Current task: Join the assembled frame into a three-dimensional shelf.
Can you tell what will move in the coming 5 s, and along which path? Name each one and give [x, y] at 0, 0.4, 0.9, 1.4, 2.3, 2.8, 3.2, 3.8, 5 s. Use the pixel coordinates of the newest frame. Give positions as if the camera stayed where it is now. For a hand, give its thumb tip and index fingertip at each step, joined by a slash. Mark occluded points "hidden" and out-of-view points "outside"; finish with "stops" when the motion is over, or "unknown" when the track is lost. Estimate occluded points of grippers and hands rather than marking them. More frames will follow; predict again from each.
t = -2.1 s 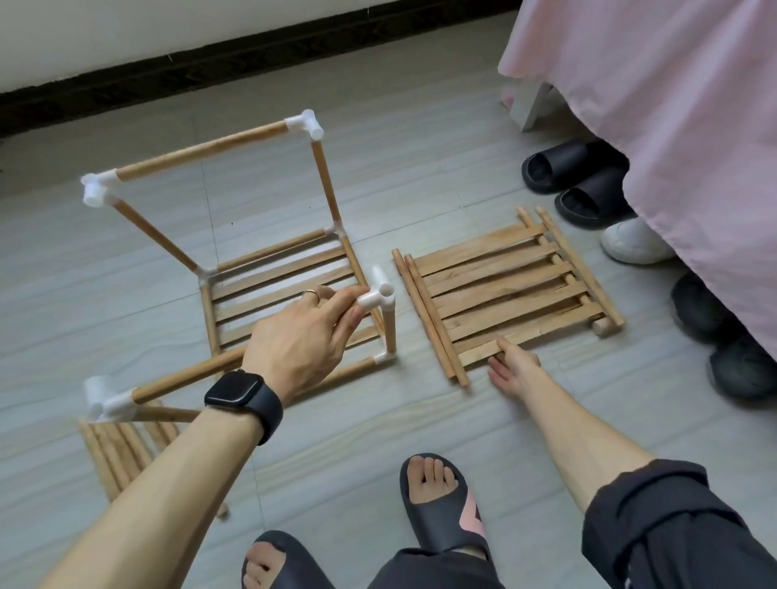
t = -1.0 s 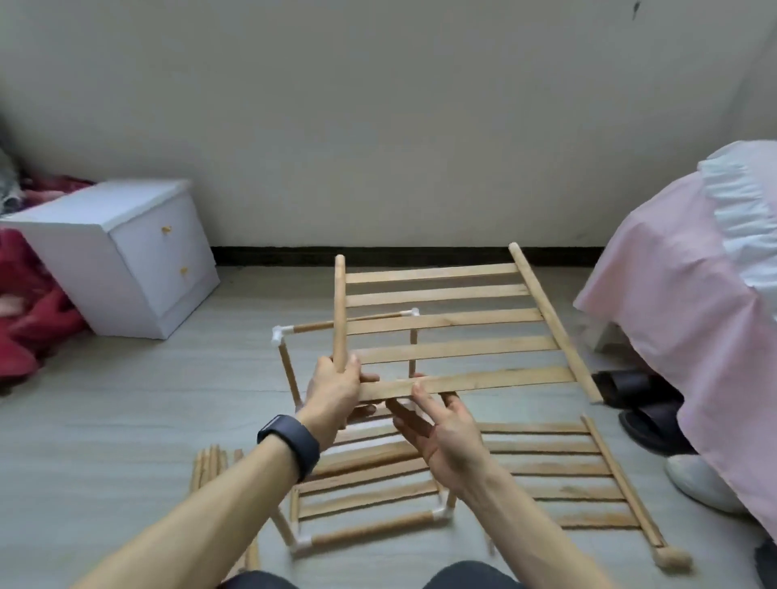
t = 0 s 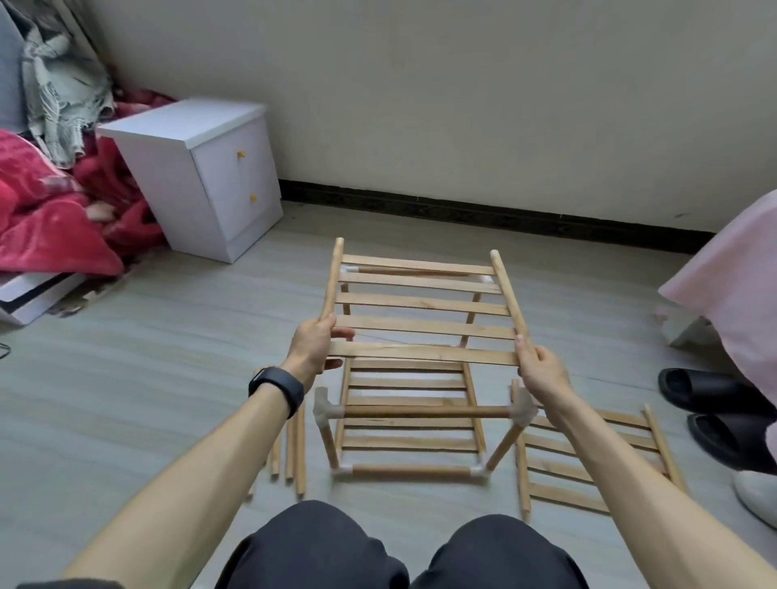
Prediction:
slatted wooden shelf panel: [422, 308] [413, 317] [415, 316] [413, 321] [427, 306] [421, 314] stops
wooden shelf frame with white connectors: [410, 389] [410, 389] [412, 381] [411, 383] [421, 371] [414, 375] stops
left hand: [330, 310]/[340, 318] [322, 353]/[335, 351] [320, 356]/[331, 351] [319, 374]/[327, 368] [321, 345]/[328, 342] [322, 353]/[331, 351] [316, 368]/[327, 367] [326, 328]/[323, 336] [335, 338]/[319, 337]
right hand: [517, 334]/[514, 361] [501, 339]/[498, 366] [502, 339]/[501, 365] [500, 339]/[500, 364] [507, 343]/[511, 370] [510, 341]/[512, 369] [506, 342]/[506, 370] [496, 362]/[488, 366] [507, 363]/[493, 370]

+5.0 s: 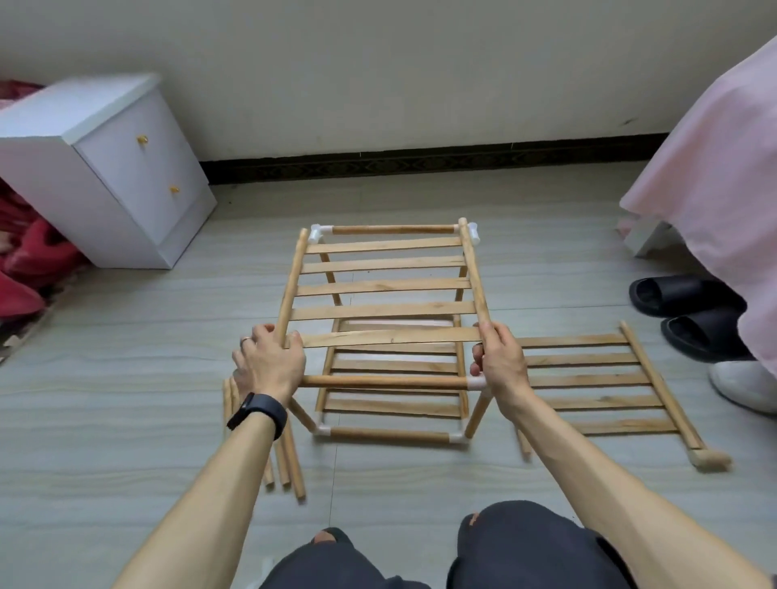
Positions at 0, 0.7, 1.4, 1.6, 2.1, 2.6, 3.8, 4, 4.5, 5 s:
slatted wooden shelf panel: [384, 289] [383, 293] [393, 290] [397, 295] [392, 298] [393, 302] [412, 289] [416, 278] [400, 277] [393, 284]
wooden shelf frame with white connectors: [391, 350] [388, 348] [394, 346] [401, 354] [397, 355] [398, 357] [411, 327] [420, 318] [403, 319] [398, 324]
left hand: [295, 333]/[277, 335] [475, 407]/[442, 400] [435, 407]/[425, 328] [347, 390]/[338, 321] [316, 400]/[321, 365] [318, 396]/[319, 370] [303, 312]/[298, 331] [335, 333]/[336, 360] [414, 375]/[404, 375] [418, 393]/[407, 390]
right hand: [485, 318]/[472, 328] [454, 366]/[456, 353] [477, 354]/[478, 343] [458, 374]/[481, 325] [481, 400]/[473, 354] [485, 388]/[478, 359] [488, 345]/[488, 334] [532, 292]/[532, 303] [412, 356]/[415, 365] [436, 355]/[431, 351]

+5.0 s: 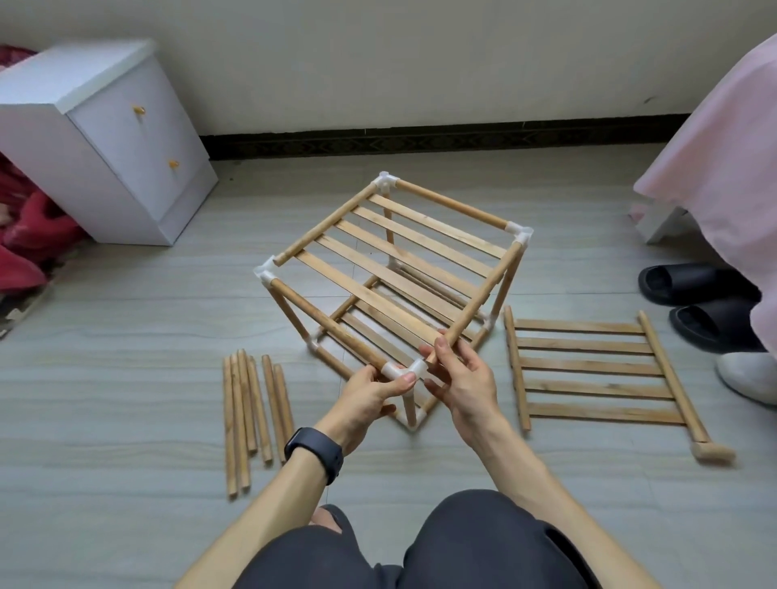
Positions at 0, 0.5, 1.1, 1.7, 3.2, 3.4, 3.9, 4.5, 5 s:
slatted wooden shelf panel: [395, 265] [394, 265] [402, 261] [412, 258] [412, 265] [419, 266] [404, 257] [391, 260] [388, 263]
wooden shelf frame with white connectors: [398, 306] [397, 307] [401, 304] [407, 300] [413, 304] [419, 303] [403, 310] [398, 308] [392, 309]
left hand: [416, 377]/[406, 373] [422, 386]/[413, 378] [410, 389]/[404, 383] [408, 378]/[401, 374] [398, 385]/[393, 378] [399, 377]/[389, 369] [286, 315]/[268, 311] [309, 325]/[327, 327] [311, 335]/[326, 335]
right hand: [436, 339]/[431, 335] [422, 340]/[415, 346] [433, 332]/[424, 337] [448, 328]/[438, 332] [424, 353]/[425, 358] [423, 348]/[426, 354] [492, 301]/[483, 314] [353, 384]/[351, 312] [350, 372]/[347, 339]

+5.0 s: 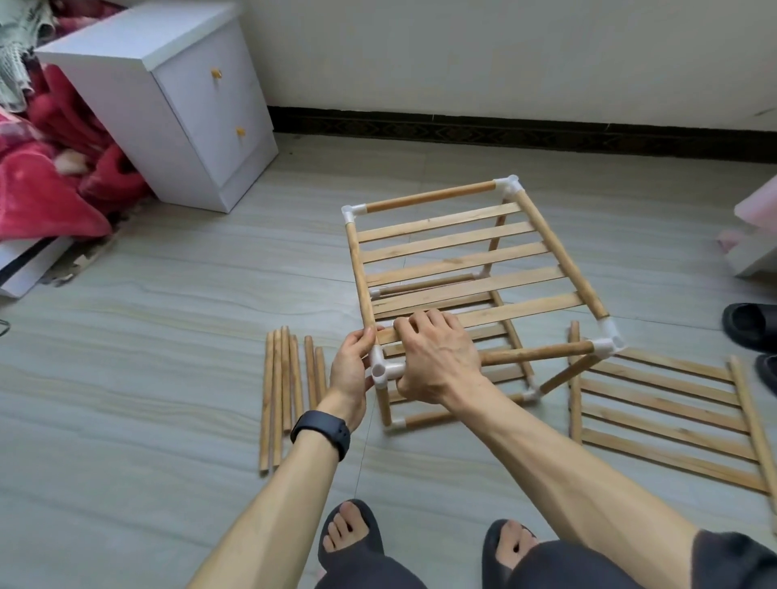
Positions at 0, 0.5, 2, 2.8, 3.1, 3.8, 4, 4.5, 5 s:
slatted wooden shelf panel: [461, 264] [461, 264] [479, 266] [445, 256] [465, 252] [470, 269] [467, 270] [470, 266] [455, 255]
wooden shelf frame with white connectors: [459, 313] [457, 314] [473, 319] [444, 309] [461, 304] [467, 312] [463, 311] [466, 310] [448, 309]
left hand: [370, 328]/[384, 330] [380, 323]/[378, 332] [514, 390]/[489, 369] [470, 368]/[448, 351] [465, 391]/[444, 368] [424, 382]/[413, 369] [426, 375]/[411, 372] [446, 388]/[427, 367] [465, 375]/[476, 307]
right hand: [406, 373]/[405, 338] [413, 376]/[412, 328] [568, 355]/[553, 376] [525, 348]/[503, 348] [486, 364]/[466, 359] [439, 349]/[446, 346] [442, 348]/[446, 338] [449, 341]/[451, 336] [472, 383]/[501, 329]

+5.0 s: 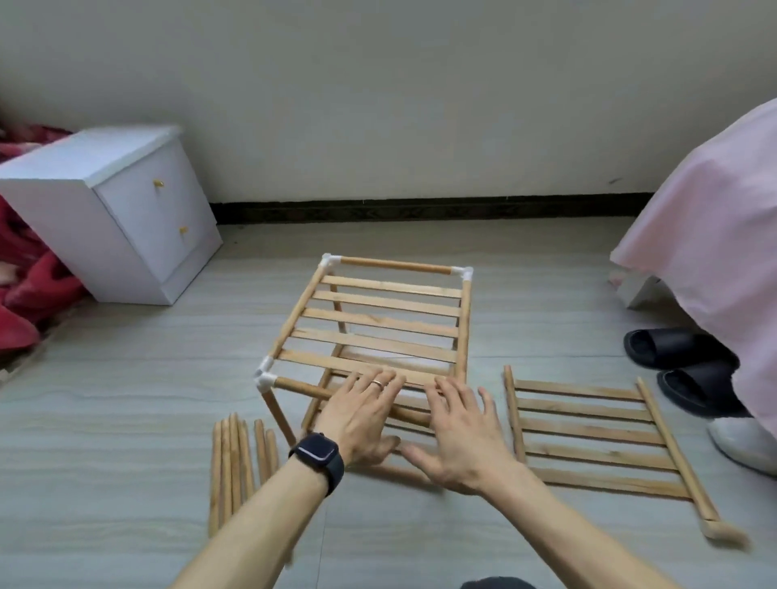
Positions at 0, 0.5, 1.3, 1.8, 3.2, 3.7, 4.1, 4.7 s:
slatted wooden shelf panel: [379, 323] [376, 322] [373, 324] [375, 320] [397, 327] [395, 332] [394, 359] [393, 368]
wooden shelf frame with white connectors: [379, 372] [382, 367] [376, 367] [378, 363] [402, 371] [399, 375] [397, 404] [397, 416]
left hand: [402, 432]/[404, 366] [414, 414]/[418, 363] [412, 401]/[413, 379] [419, 409]/[415, 371] [328, 421]/[326, 394] [337, 419]/[323, 397] [347, 367]/[320, 332] [332, 368]/[315, 343]
right hand: [407, 438]/[428, 383] [433, 416]/[433, 378] [451, 405]/[445, 379] [441, 377]/[454, 347] [466, 373]/[473, 378] [472, 379]/[475, 381] [443, 341]/[461, 315] [468, 341]/[473, 319]

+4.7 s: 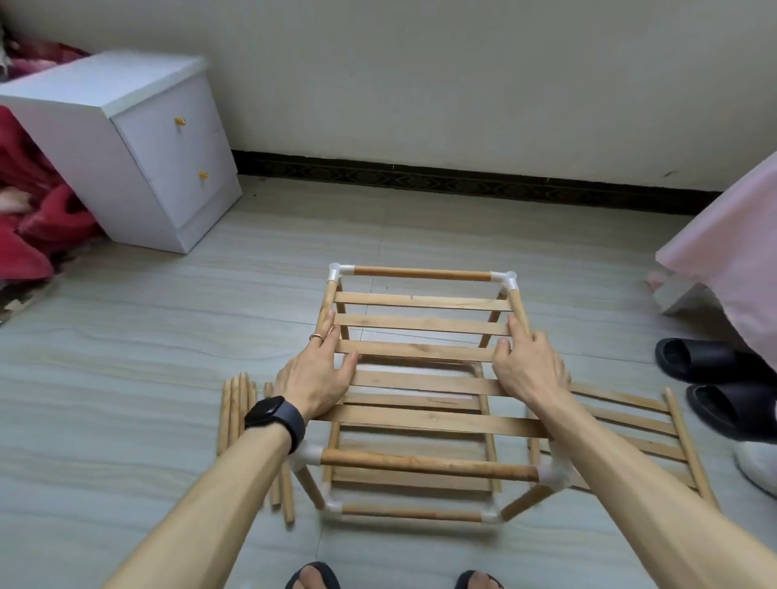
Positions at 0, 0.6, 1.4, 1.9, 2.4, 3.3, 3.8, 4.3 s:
slatted wooden shelf panel: [421, 353] [420, 370] [424, 376] stops
wooden shelf frame with white connectors: [419, 403] [416, 419] [423, 417] stops
round wooden stick: [287, 480] [287, 480] [279, 431] [260, 383] [306, 263] [387, 258] [326, 229] [320, 215]
left hand: [356, 346]/[340, 315] [354, 370]/[338, 337] [285, 454]/[272, 450] [265, 375]/[267, 385] [328, 276]/[336, 280] [365, 349]/[335, 314] stops
right hand: [505, 334]/[511, 310] [497, 355]/[510, 334] [317, 386]/[324, 344] [316, 399]/[320, 353] [388, 291]/[373, 296] [414, 234]/[410, 240] [313, 192]/[319, 192] [293, 186]/[299, 195]

